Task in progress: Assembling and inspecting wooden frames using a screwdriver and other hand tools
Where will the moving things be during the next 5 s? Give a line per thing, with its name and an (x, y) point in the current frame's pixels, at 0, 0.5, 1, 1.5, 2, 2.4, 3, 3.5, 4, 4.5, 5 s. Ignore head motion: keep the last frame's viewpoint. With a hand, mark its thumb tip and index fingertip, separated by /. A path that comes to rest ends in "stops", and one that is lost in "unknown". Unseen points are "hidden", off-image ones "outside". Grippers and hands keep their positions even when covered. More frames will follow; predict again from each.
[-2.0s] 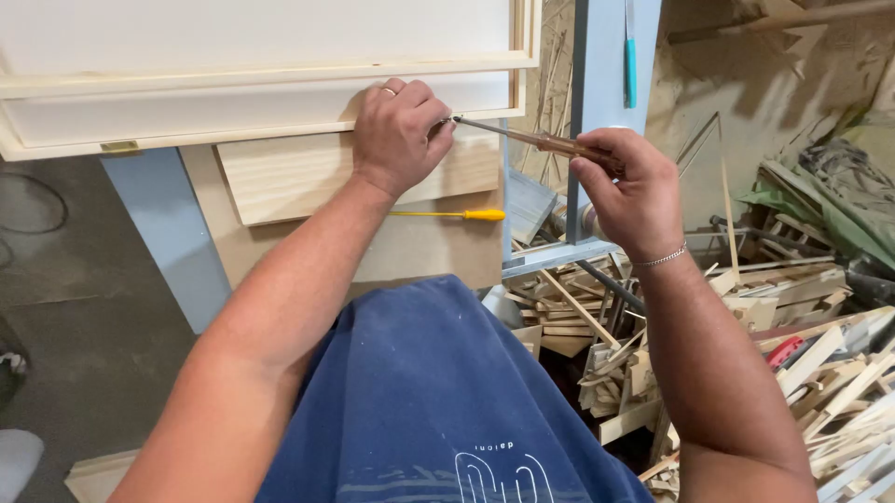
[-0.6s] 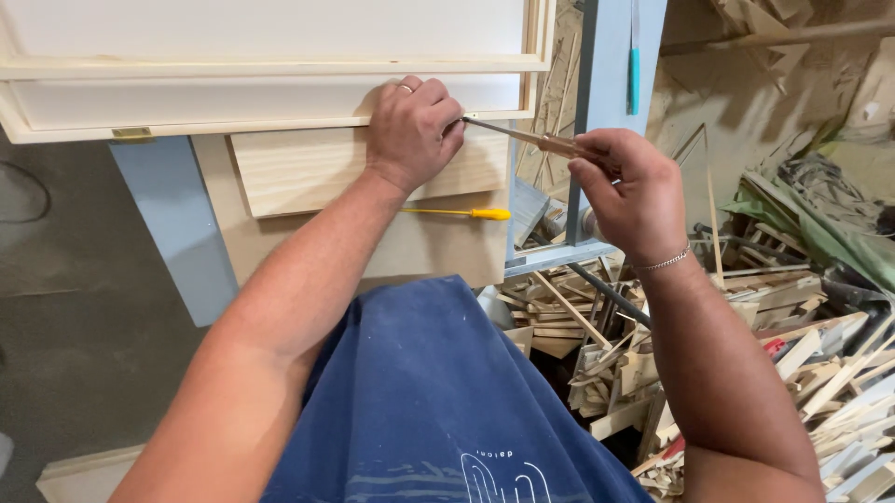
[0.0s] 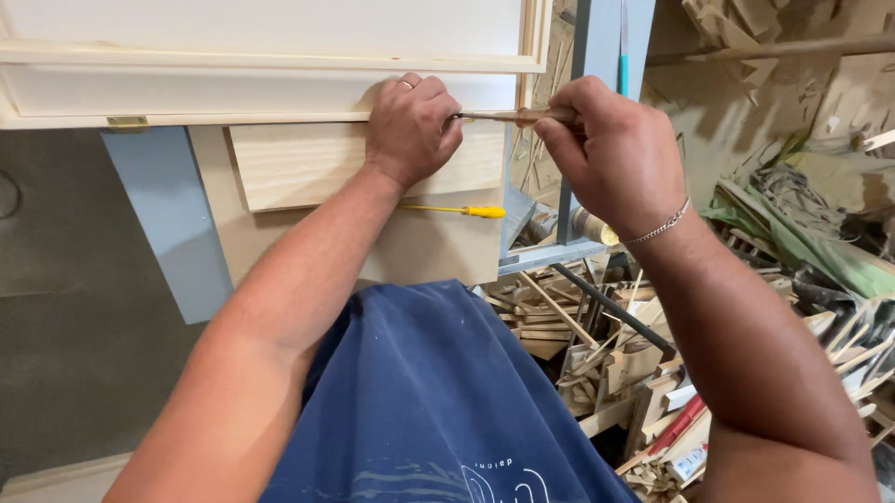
brown-handled screwdriver: (529, 117) (519, 107) (522, 107) (530, 107) (485, 128) (524, 127) (508, 124) (487, 116) (498, 108) (512, 109) (517, 117)
right hand: (546, 123)/(561, 118) (515, 105)/(577, 99) (539, 117)/(561, 89) (536, 97)/(586, 96) (505, 136)/(504, 131) (563, 142)/(560, 125) (532, 129)/(521, 125) (523, 127)/(506, 122) (507, 106)/(508, 107) (570, 111)/(521, 90) (524, 118)/(534, 117)

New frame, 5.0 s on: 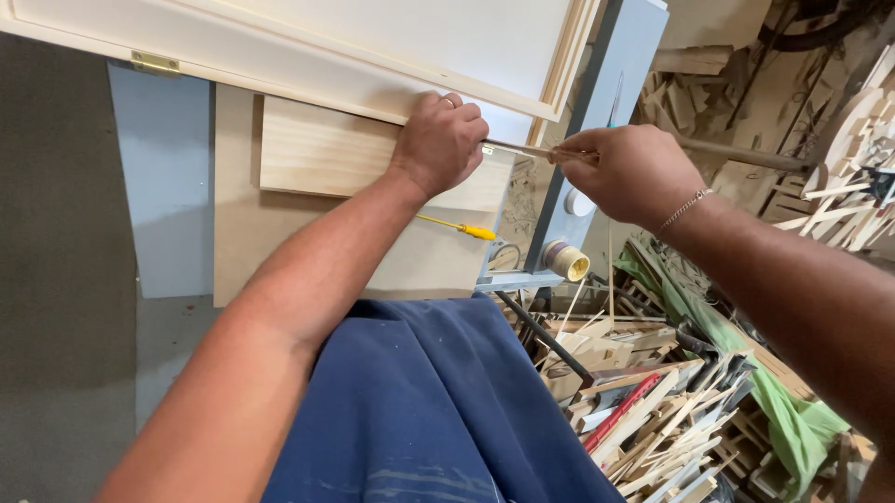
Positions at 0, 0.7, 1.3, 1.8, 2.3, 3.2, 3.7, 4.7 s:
right hand: (563, 158)/(563, 158) (558, 160)/(575, 172) (563, 167)/(567, 165) (579, 167)/(581, 164) (548, 162)/(572, 152) (583, 169)/(612, 154) (577, 159)/(611, 145) (575, 182)/(583, 146)

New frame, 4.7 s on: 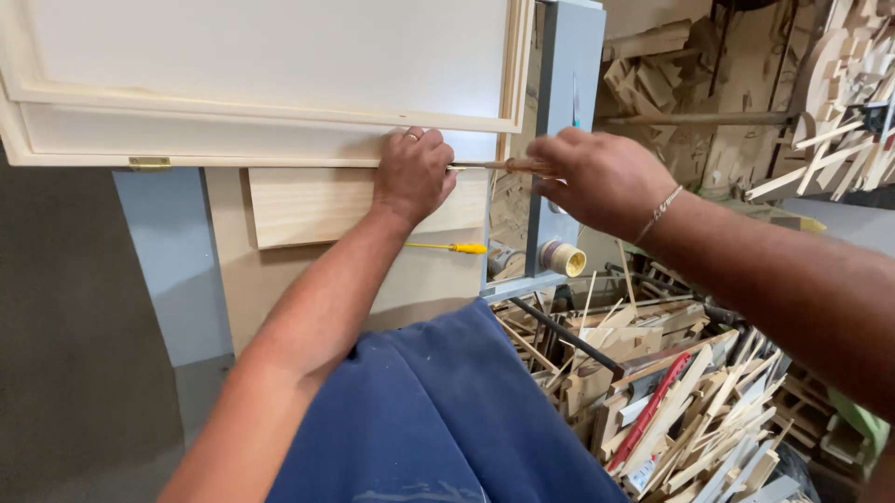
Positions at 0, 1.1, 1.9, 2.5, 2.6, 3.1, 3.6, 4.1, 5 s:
right hand: (533, 188)/(534, 155) (545, 183)/(524, 159) (552, 174)/(536, 160) (530, 168)/(532, 167) (531, 174)/(537, 168) (524, 167)/(530, 153) (525, 183)/(531, 162) (534, 170)/(538, 144) (526, 178)/(532, 165)

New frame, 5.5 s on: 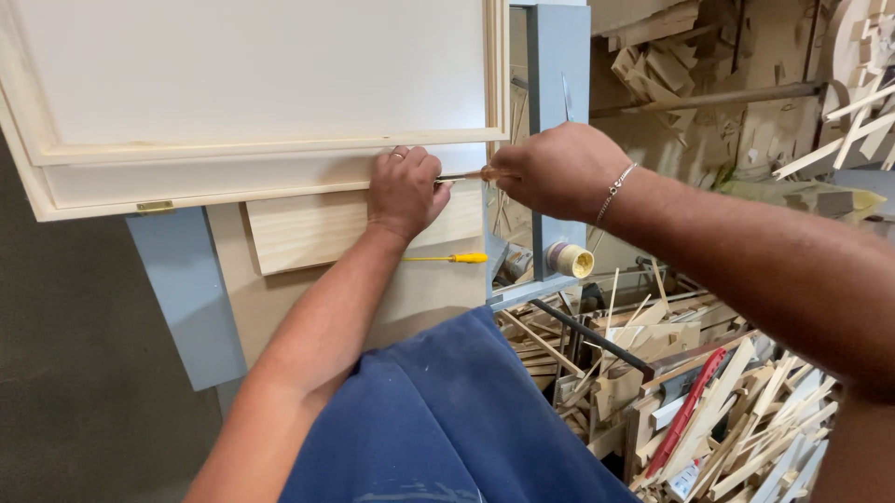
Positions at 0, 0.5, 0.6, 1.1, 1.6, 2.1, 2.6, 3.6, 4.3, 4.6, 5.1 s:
brown-handled screwdriver: (489, 173) (534, 201) (542, 233) (537, 323) (572, 351) (532, 347) (469, 296) (455, 283) (454, 283) (480, 271) (431, 286)
left hand: (445, 182)/(432, 177) (445, 181)/(438, 177) (444, 180)/(437, 178) (436, 193)/(433, 183) (358, 378)/(330, 391) (328, 336)/(312, 342) (306, 230)/(286, 192) (290, 159)/(280, 120) (282, 151)/(276, 126) (318, 293)/(314, 276) (281, 471)/(288, 452)
right hand: (503, 176)/(501, 171) (543, 221)/(544, 202) (564, 257)/(554, 238) (558, 356)/(549, 323) (539, 368)/(545, 375) (514, 359)/(519, 367) (447, 307)/(458, 321) (437, 296)/(448, 309) (437, 295)/(447, 312) (457, 274)/(457, 296) (420, 304)/(428, 277)

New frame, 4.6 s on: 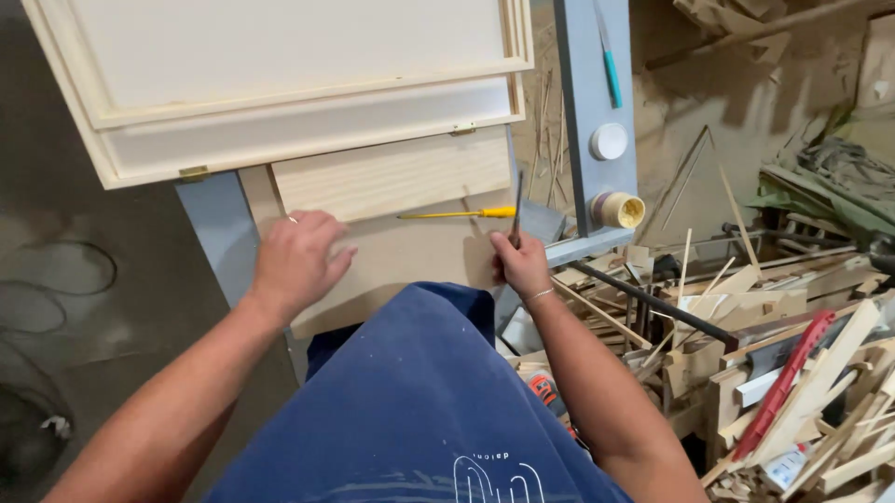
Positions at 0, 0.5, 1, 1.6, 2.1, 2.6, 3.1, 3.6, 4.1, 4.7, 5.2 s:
brown-handled screwdriver: (516, 228) (464, 246) (378, 269) (341, 254) (368, 253) (354, 255) (266, 260) (290, 283) (360, 404) (440, 422) (490, 386)
small metal screw: hidden hidden hidden hidden outside outside hidden hidden hidden (351, 357) (412, 303)
left hand: (349, 253)/(344, 237) (331, 425)/(337, 408) (219, 399)/(205, 383) outside outside outside outside outside (202, 337)/(203, 324) (348, 345)/(349, 330) (403, 302)/(405, 288)
right hand: (491, 234)/(493, 255) (453, 265)/(461, 238) (366, 289)/(391, 284) (316, 263)/(347, 266) (344, 259)/(373, 268) (329, 258)/(361, 269) (245, 264)/(272, 295) (287, 301)/(301, 308) (374, 424)/(371, 407) (460, 457)/(470, 434) (519, 426)/(526, 405)

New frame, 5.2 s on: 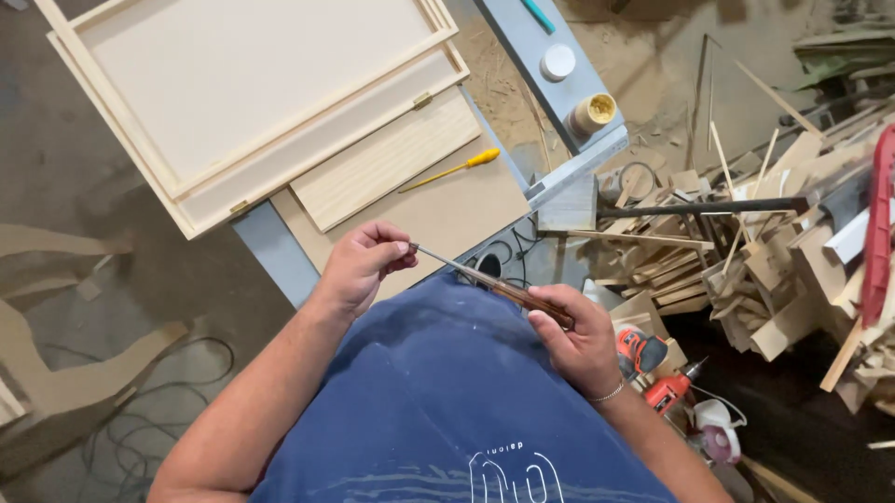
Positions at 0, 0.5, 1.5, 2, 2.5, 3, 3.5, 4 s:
brown-handled screwdriver: (495, 285) (552, 224) (494, 119) (477, 46) (478, 43) (482, 43) (482, 44) (489, 49)
small metal screw: (414, 247) (459, 229) (419, 134) (423, 85) (419, 77) (421, 76) (424, 81) (429, 81)
left hand: (406, 248)/(404, 237) (453, 234)/(455, 221) (415, 140)/(415, 136) (421, 93)/(421, 86) (417, 82)/(419, 75) (419, 78)/(421, 76) (422, 84)/(424, 81) (433, 93)/(432, 80)
right hand: (535, 312)/(533, 291) (602, 227)/(588, 208) (531, 115)/(526, 103) (503, 38)/(499, 26) (511, 38)/(506, 26) (514, 37)/(510, 26) (511, 46)/(503, 37) (521, 41)/(517, 28)

